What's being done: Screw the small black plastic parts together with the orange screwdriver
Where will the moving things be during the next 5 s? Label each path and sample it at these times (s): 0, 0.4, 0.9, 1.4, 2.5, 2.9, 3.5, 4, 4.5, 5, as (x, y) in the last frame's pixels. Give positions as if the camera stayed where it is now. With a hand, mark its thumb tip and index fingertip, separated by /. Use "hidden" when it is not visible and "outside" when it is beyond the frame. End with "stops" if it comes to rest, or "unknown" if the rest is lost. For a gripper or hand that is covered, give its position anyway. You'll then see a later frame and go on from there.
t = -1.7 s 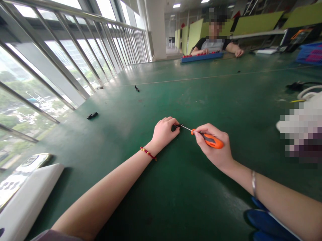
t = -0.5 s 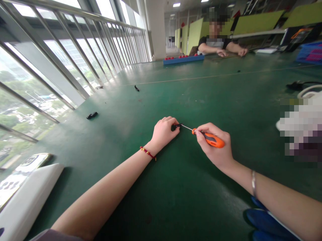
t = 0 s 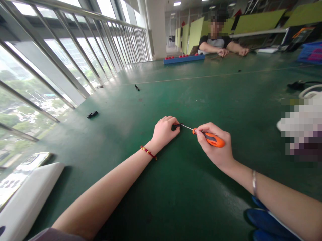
orange and black screwdriver: (203, 135) (203, 135) (202, 135) (202, 135) (203, 135) (202, 134) (203, 134) (203, 131) (202, 114) (190, 106)
right hand: (198, 133)/(197, 136) (196, 134)/(197, 136) (195, 135)/(196, 136) (196, 135)/(196, 137) (196, 133)/(197, 136) (196, 133)/(196, 136) (196, 132)/(198, 130) (197, 131)/(202, 132) (194, 112)/(203, 116) (187, 97)/(189, 95)

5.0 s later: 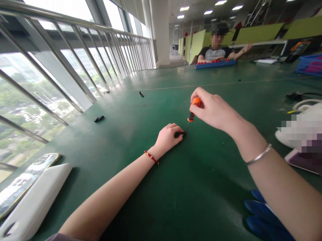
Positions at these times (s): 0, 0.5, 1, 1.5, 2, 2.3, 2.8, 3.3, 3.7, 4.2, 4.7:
right hand: (190, 107)/(191, 105) (188, 108)/(192, 111) (192, 104)/(197, 112) (194, 109)/(193, 103) (192, 105)/(197, 113) (192, 108)/(196, 109) (194, 105)/(197, 111) (194, 111)/(193, 106) (192, 112)/(192, 106) (193, 106)/(197, 114) (194, 108)/(194, 107)

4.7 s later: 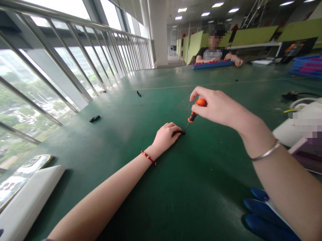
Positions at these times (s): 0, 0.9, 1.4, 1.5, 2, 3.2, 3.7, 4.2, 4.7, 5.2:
orange and black screwdriver: (193, 116) (194, 116) (192, 115) (191, 115) (193, 115) (192, 116) (193, 116) (192, 115) (193, 117) (186, 117)
right hand: (192, 107)/(192, 106) (190, 103)/(193, 111) (191, 109)/(190, 105) (189, 108)/(190, 107) (190, 106)/(192, 109) (190, 109)/(190, 104) (189, 104)/(193, 111) (191, 110)/(190, 104) (190, 109)/(191, 108) (181, 115)/(182, 115)

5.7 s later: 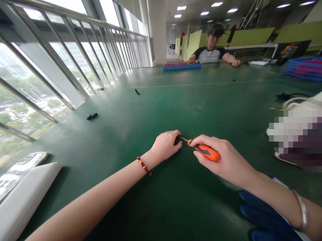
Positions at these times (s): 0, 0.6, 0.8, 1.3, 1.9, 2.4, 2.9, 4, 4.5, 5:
orange and black screwdriver: (199, 147) (212, 180) (213, 180) (194, 135) (199, 141) (198, 147) (197, 152) (233, 161) (228, 165) (221, 168)
small black plastic part: (178, 139) (170, 159) (170, 151) (172, 125) (174, 130) (174, 133) (174, 135) (178, 154) (177, 153) (178, 156)
left hand: (181, 142)/(181, 137) (172, 162)/(168, 161) (169, 154)/(170, 153) (172, 127)/(172, 126) (176, 132)/(176, 132) (176, 135)/(177, 134) (176, 138)/(176, 137) (178, 156)/(179, 154) (180, 158)/(181, 155) (182, 160)/(182, 157)
right hand: (196, 153)/(192, 149) (218, 188)/(207, 184) (219, 187)/(206, 181) (193, 144)/(189, 137) (196, 144)/(194, 143) (196, 150)/(193, 150) (193, 155)/(192, 155) (234, 142)/(238, 160) (229, 152)/(230, 162) (219, 155)/(222, 165)

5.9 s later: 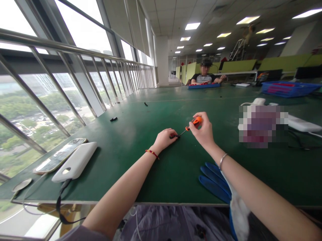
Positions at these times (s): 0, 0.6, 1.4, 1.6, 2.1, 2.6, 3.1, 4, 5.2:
right hand: (190, 123)/(193, 119) (188, 124)/(190, 120) (188, 125)/(190, 117) (187, 123)/(189, 127) (187, 125)/(188, 122) (186, 126)/(188, 118) (186, 125)/(188, 124) (185, 125)/(187, 127) (184, 126)/(186, 126)

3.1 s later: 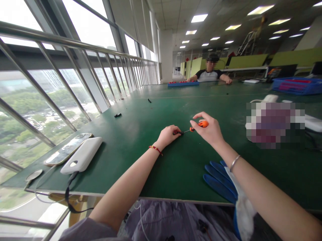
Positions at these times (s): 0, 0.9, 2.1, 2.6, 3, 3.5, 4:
right hand: (191, 122)/(193, 121) (190, 122)/(192, 124) (189, 123)/(191, 123) (191, 124)/(191, 119) (190, 123)/(191, 120) (190, 124)/(194, 113) (190, 123)/(192, 118)

